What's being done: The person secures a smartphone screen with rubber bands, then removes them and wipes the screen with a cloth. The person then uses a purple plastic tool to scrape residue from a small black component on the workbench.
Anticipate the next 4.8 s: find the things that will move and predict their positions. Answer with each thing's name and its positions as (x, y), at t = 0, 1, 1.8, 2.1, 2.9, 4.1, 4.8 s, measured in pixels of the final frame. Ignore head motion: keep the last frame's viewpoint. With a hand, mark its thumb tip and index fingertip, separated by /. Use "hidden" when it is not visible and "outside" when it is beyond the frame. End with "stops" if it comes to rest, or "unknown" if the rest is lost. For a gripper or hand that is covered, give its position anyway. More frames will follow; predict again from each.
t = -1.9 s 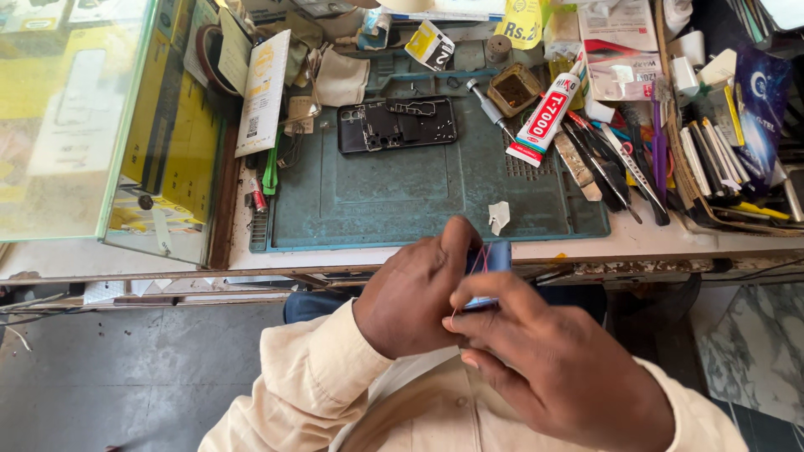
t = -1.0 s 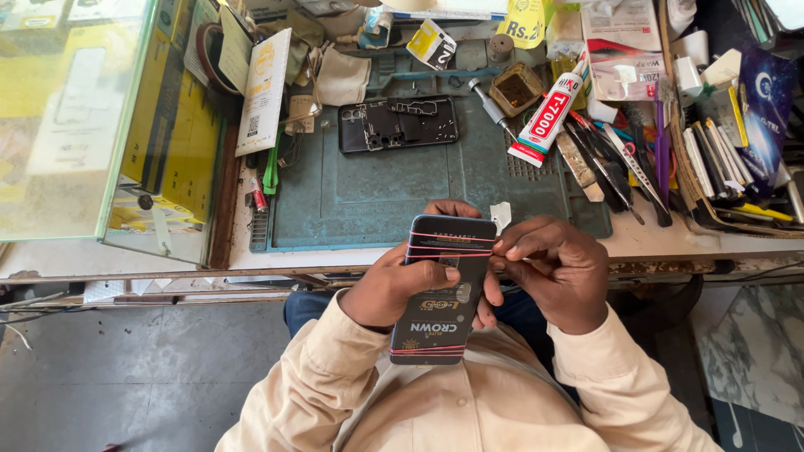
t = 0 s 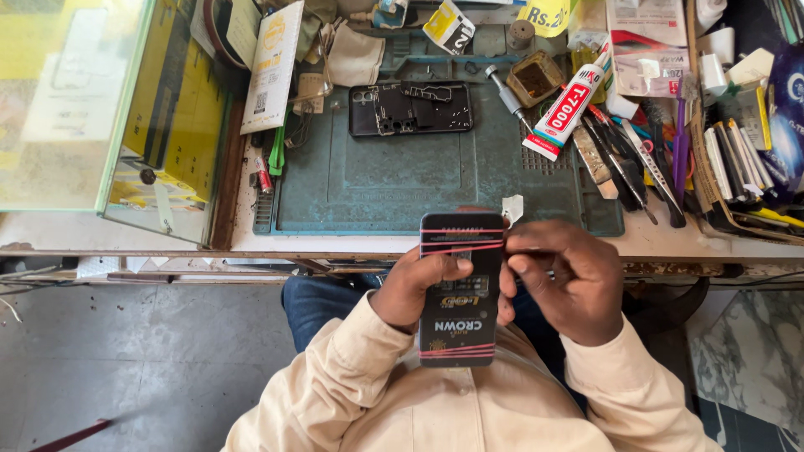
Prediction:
blue smartphone with CROWN screen film: (460, 290) (528, 199) (478, 261) (479, 263) (484, 259) (486, 276) (494, 272)
pink rubber band: (462, 241) (586, 223) (469, 325) (468, 329) (474, 337) (458, 345) hidden
pink rubber band: (457, 352) (456, 180) (490, 194) (494, 197) (489, 201) (511, 218) (514, 223)
left hand: (462, 268)/(501, 240) (375, 200)/(460, 175) (496, 261)/(500, 190) (498, 267)/(503, 188) (514, 278)/(468, 173) (507, 290)/(509, 208) (515, 303)/(500, 196)
right hand: (518, 263)/(515, 245) (580, 221)/(587, 210) (500, 220)/(510, 195) (500, 224)/(510, 201) (518, 230)/(523, 210) (530, 228)/(537, 213) (529, 240)/(550, 230)

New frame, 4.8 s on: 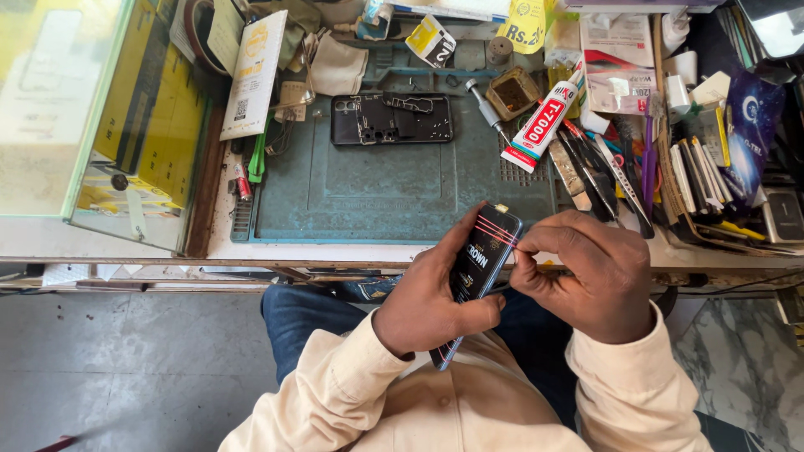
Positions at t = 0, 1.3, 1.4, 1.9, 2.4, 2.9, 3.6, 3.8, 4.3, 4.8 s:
blue smartphone with CROWN screen film: (476, 279) (475, 273) (476, 274) (478, 274) (479, 268) (487, 316) (483, 320) (483, 321) (483, 308) (482, 305)
pink rubber band: (496, 231) (489, 219) (488, 222) (492, 224) (495, 236) (523, 313) (519, 316) (518, 316) (517, 302) (516, 294)
left hand: (496, 309)/(483, 205) (502, 297)/(470, 199) (501, 298)/(477, 204) (503, 303)/(474, 198) (499, 301)/(451, 195) (466, 361)/(509, 222) (461, 358)/(523, 236) (460, 357)/(524, 235) (464, 351)/(504, 216) (464, 352)/(494, 220)
right hand: (510, 247)/(529, 238) (513, 245)/(523, 234) (512, 246)/(522, 233) (523, 243)/(533, 232) (550, 249)/(541, 200) (536, 233)/(505, 263) (511, 246)/(507, 276) (508, 246)/(508, 275) (531, 230)/(513, 253) (519, 237)/(512, 253)

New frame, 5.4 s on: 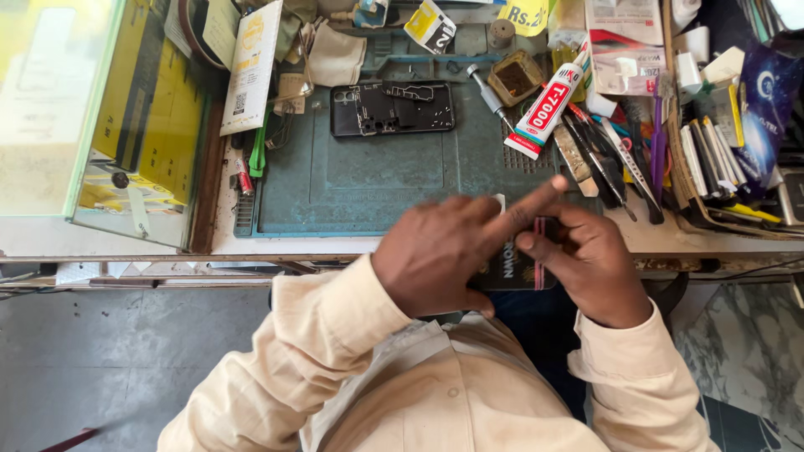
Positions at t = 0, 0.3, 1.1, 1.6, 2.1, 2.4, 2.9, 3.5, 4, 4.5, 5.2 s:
blue smartphone with CROWN screen film: (496, 261) (509, 213) (492, 222) (488, 227) (484, 229) (483, 228) (482, 228) (488, 233) (473, 259) (466, 279) (468, 281)
pink rubber band: hidden (466, 191) (445, 197) (441, 207) (437, 205) (436, 204) (435, 204) (434, 207) (408, 242) (401, 271) (402, 274)
pink rubber band: (539, 251) (566, 245) (548, 253) (549, 258) (545, 260) (543, 262) (545, 262) (546, 265) (536, 278) (533, 290) (536, 290)
left hand: (486, 304)/(554, 167) (452, 227)/(406, 128) (434, 256)/(418, 162) (415, 254)/(425, 149) (409, 252)/(422, 152) (404, 246)/(421, 152) (419, 253)/(420, 153) (419, 253)/(417, 161) (399, 205)/(413, 203) (397, 206)/(402, 228) (399, 206)/(401, 231)
right hand: (524, 242)/(519, 224) (567, 220)/(563, 196) (548, 231)/(544, 205) (547, 234)/(542, 206) (542, 237)/(537, 208) (540, 238)/(535, 210) (539, 241)/(538, 209) (542, 244)/(537, 212) (528, 259)/(523, 226) (524, 272)/(517, 238) (524, 272)/(517, 240)

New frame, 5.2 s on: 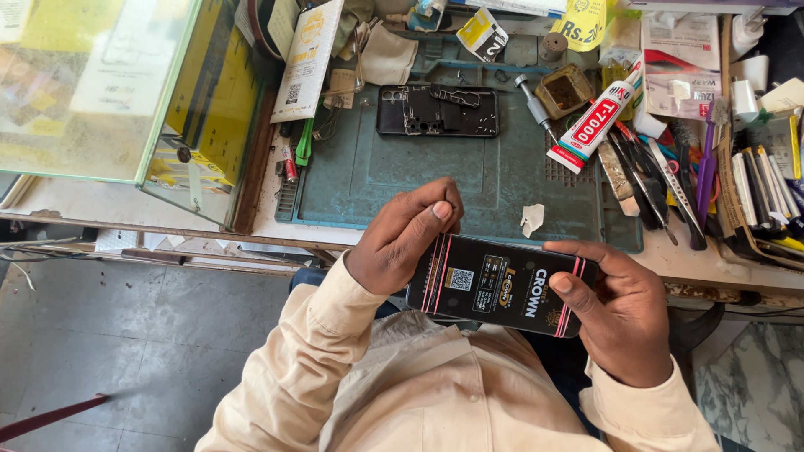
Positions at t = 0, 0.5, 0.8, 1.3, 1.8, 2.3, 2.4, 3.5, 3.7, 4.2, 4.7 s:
blue smartphone with CROWN screen film: (500, 285) (502, 277) (493, 292) (486, 332) (452, 269) (464, 261) (472, 250) (441, 251) (427, 249) (459, 281) (457, 276)
pink rubber band: (437, 272) (441, 263) (431, 285) (436, 303) (442, 321) (460, 313) (465, 311) (451, 320) (444, 314) (459, 348) (460, 340)
pink rubber band: (569, 299) (571, 293) (563, 299) (523, 302) (467, 220) (479, 215) (485, 203) (434, 193) (413, 195) (469, 234) (461, 227)
pink rubber band: hidden hidden hidden hidden hidden (691, 143) (642, 170) (494, 249) (478, 238) (529, 260) (527, 243)
left hand: (445, 204)/(442, 229) (406, 190)/(455, 222) (415, 199)/(470, 216) (491, 363)/(502, 357) (467, 294)/(483, 269) (479, 293)/(497, 263) (491, 287)/(504, 277) (441, 297)/(489, 249) (427, 294)/(477, 240) (445, 332)/(505, 305) (439, 314)/(499, 301)
right hand: (559, 280)/(552, 248) (562, 275)/(553, 245) (547, 286)/(538, 257) (521, 330)/(504, 293) (667, 164)/(676, 158) (712, 126)/(704, 129) (665, 156)/(656, 159) (502, 231)/(508, 230) (493, 230)/(500, 224) (524, 218)/(533, 232) (522, 289)/(492, 226)

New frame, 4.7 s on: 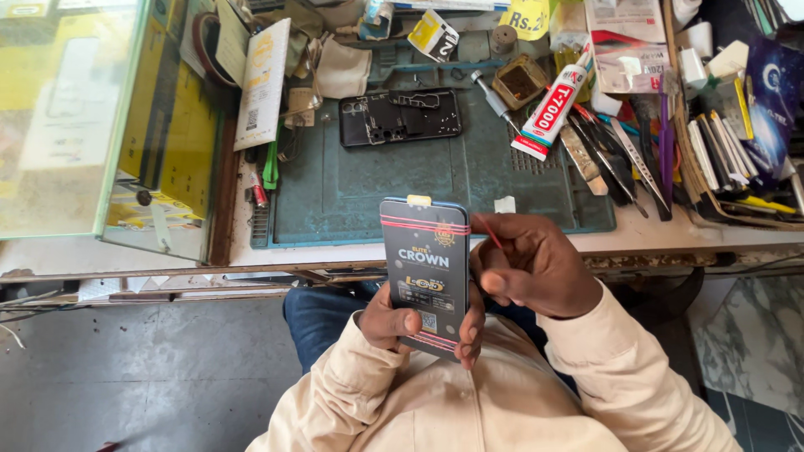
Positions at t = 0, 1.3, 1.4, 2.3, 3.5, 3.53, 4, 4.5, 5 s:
blue smartphone with CROWN screen film: (426, 276) (446, 263) (444, 261) (443, 270) (479, 262) (485, 261) (478, 232) (400, 220) (488, 282)
pink rubber band: (435, 340) (433, 326) (431, 324) (432, 331) hidden hidden hidden (402, 293) (446, 286)
pink rubber band: (425, 226) (456, 207) (453, 207) (451, 215) (505, 237) (511, 235) (502, 199) (396, 167) (521, 269)
pink rubber band: (491, 235) (511, 226) (518, 220) (499, 238) (515, 217) (514, 217) (480, 290) (493, 235) (485, 229)
left hand: (410, 317)/(472, 296) (400, 259)/(489, 265) (423, 279)/(480, 270) (383, 235)/(487, 258) (459, 302)/(463, 258) (461, 301)/(462, 256) (476, 272)/(472, 236) (410, 277)/(449, 217) (440, 313)/(467, 256)
right hand: (491, 282)/(457, 221) (525, 250)/(486, 214) (531, 248)/(493, 209) (496, 265)/(469, 244) (629, 247)/(518, 188) (613, 271)/(512, 197) (493, 356)/(476, 311) outside/(719, 255) (654, 244)/(522, 204)

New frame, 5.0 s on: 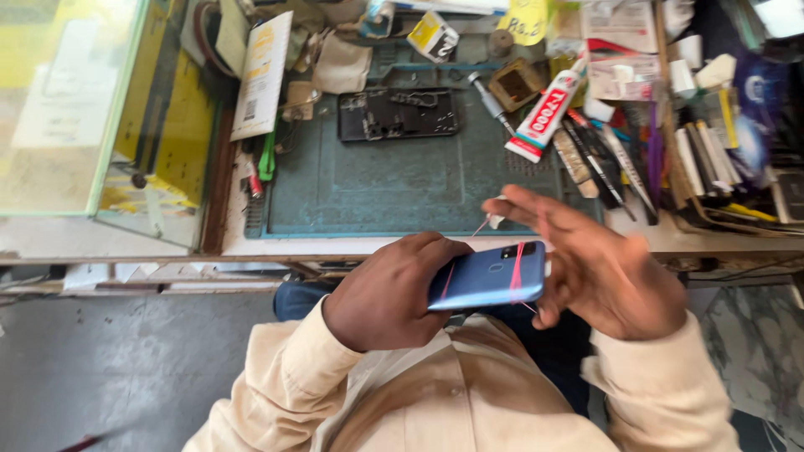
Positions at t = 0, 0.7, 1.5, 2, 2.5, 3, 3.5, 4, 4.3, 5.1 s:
blue smartphone with CROWN screen film: (485, 279) (456, 263) (448, 275) (453, 281) (427, 265) (399, 249) (402, 248) (445, 275) (475, 288) (452, 274)
pink rubber band: (445, 282) (431, 319) (428, 333) (429, 338) (418, 327) (408, 310) (421, 304) (432, 299) (437, 297) (426, 329)
pink rubber band: (518, 266) (476, 224) (464, 227) (474, 235) (433, 217) (392, 191) (388, 205) (447, 266) (497, 279) (470, 231)
pink rubber band: (484, 226) (455, 276) (450, 286) (456, 292) (500, 291) (497, 262) (491, 229) (526, 274) (530, 269) (451, 282)
left hand: (438, 308)/(465, 254) (454, 300)/(481, 275) (408, 278)/(479, 286) (417, 264)/(481, 288) (398, 262)/(461, 247) (369, 243)/(444, 208) (377, 264)/(439, 206) (436, 314)/(478, 262) (446, 321)/(471, 262) (437, 276)/(479, 281)
right hand: (644, 240)/(519, 204) (499, 285)/(502, 271) (492, 297)/(494, 286) (492, 309)/(502, 299) (629, 323)/(646, 331) (623, 265)/(634, 289) (782, 245)/(605, 207) (665, 225)/(510, 200) (629, 307)/(512, 225) (486, 295)/(496, 275)

